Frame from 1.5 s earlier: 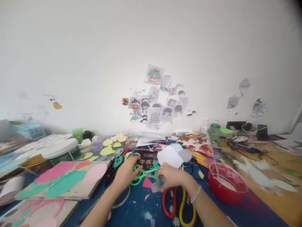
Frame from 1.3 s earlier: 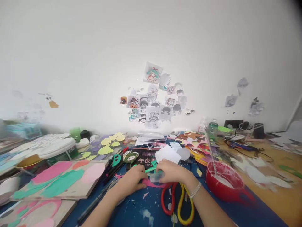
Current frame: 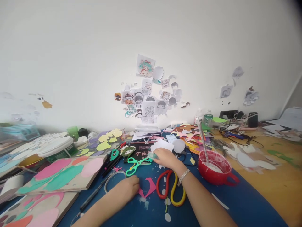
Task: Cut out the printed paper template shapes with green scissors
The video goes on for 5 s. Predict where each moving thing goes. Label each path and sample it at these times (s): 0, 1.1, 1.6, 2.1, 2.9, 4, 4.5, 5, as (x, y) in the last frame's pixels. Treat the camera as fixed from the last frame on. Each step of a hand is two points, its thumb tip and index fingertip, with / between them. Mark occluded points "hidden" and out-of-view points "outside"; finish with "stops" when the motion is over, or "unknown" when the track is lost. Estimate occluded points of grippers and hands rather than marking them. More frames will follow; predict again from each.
curved pink paper offcut: (149, 188) (146, 202) (153, 199) (151, 199) (139, 199) (138, 209) (136, 212) (138, 205)
left hand: (140, 185)/(136, 191) (157, 205)/(151, 211) (155, 205)/(155, 200) (155, 211)/(158, 202) (143, 203)/(144, 195) (135, 210)/(133, 226) (141, 216)/(135, 220) (141, 203)/(142, 208)

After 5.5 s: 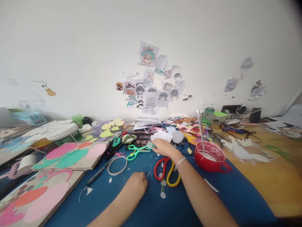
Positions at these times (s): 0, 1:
curved pink paper offcut: (144, 187) (157, 192)
left hand: (142, 176)/(143, 184) (153, 188)/(157, 193)

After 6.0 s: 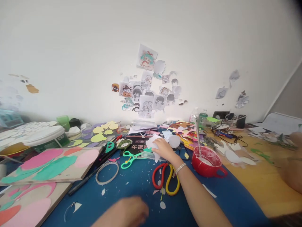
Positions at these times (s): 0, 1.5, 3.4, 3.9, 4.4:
white printed paper template: (154, 145) hidden (167, 140) stops
green paper triangle: hidden (163, 150) (173, 127) (169, 130) (169, 130)
small green paper scrap: hidden (144, 150) (146, 150) (144, 152) (172, 123)
left hand: (142, 220)/(144, 225) (141, 155)/(142, 148) (142, 156)/(145, 152) (138, 155)/(142, 152) (137, 156)/(139, 152)

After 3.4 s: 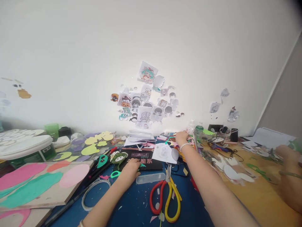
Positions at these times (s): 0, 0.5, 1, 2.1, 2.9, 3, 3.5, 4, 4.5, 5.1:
thin roll of white tape: (96, 195) (96, 195) (96, 195) (121, 168) (148, 162) (147, 161) (141, 161) (138, 167) (137, 167) (140, 167)
small green paper scrap: (143, 165) (140, 167) (170, 135) hidden hidden hidden hidden hidden hidden hidden
left hand: (138, 172)/(142, 167) (134, 171)/(138, 167) (132, 172)/(135, 167) (123, 175)/(121, 184) (139, 172)/(144, 167) (141, 173)/(142, 166) (139, 170)/(139, 170) (140, 168)/(143, 155) (139, 170)/(144, 158) (143, 172)/(141, 173)
right hand: (174, 133)/(176, 131) (141, 174)/(141, 167) (169, 136)/(171, 134) (142, 165)/(137, 165) (157, 153)/(158, 162) (156, 154)/(156, 161) (152, 155)/(149, 157) (143, 170)/(141, 175) (145, 173)/(141, 175) (150, 167)/(149, 164)

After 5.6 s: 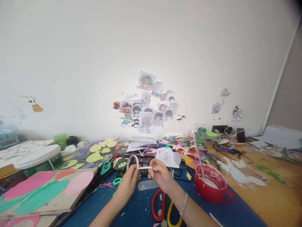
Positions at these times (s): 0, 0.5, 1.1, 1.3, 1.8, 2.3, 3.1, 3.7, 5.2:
white printed paper template: (167, 158) (167, 158) (167, 158) (167, 158) (167, 158) (167, 157) (146, 167) (147, 167) (148, 172)
thin roll of white tape: (133, 166) (130, 163) (131, 162) (133, 163) (127, 160) (128, 170) (132, 188) stops
strip of white tape: (144, 168) (140, 170) (141, 166) (142, 168) (139, 180) hidden hidden (152, 167) (148, 168)
left hand: (139, 170)/(141, 172) (131, 164)/(134, 159) (134, 174)/(141, 162) (134, 175)/(142, 164) (123, 164)/(128, 160) (137, 184)/(143, 176) (139, 170)/(139, 167) (139, 169)/(140, 172) (141, 175)/(141, 176)
right hand: (153, 169)/(152, 166) (152, 180)/(149, 179) (143, 171)/(143, 166) (145, 170)/(144, 167) (142, 177)/(143, 185) (170, 165)/(163, 151) (159, 159)/(160, 148) (147, 172)/(145, 174) (156, 161)/(157, 166)

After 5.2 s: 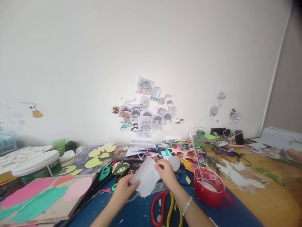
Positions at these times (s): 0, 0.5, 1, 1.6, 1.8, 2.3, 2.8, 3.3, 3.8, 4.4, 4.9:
white printed paper template: (147, 177) (147, 168) (144, 168) (144, 169) (144, 170) (147, 173) (144, 172) (145, 170) (140, 166) (141, 162) (139, 164)
strip of white tape: (148, 172) hidden hidden hidden hidden hidden hidden (161, 160) (167, 158) hidden hidden
left hand: (140, 179)/(140, 180) (141, 175)/(142, 180) (144, 179)/(144, 182) (142, 181)/(142, 188) (142, 181)/(143, 188) (142, 181)/(143, 189) (143, 180)/(144, 185) (138, 177)/(138, 176) (135, 175)/(135, 176) (133, 167)/(136, 168) (133, 172)/(130, 181)
right hand: (155, 165)/(156, 170) (143, 179)/(142, 180) (145, 176)/(141, 178) (147, 179)/(144, 183) (147, 180)/(144, 183) (149, 178)/(145, 182) (147, 174)/(145, 180) (170, 157)/(168, 160) (171, 158)/(168, 159) (153, 166)/(152, 170) (151, 166)/(151, 164)

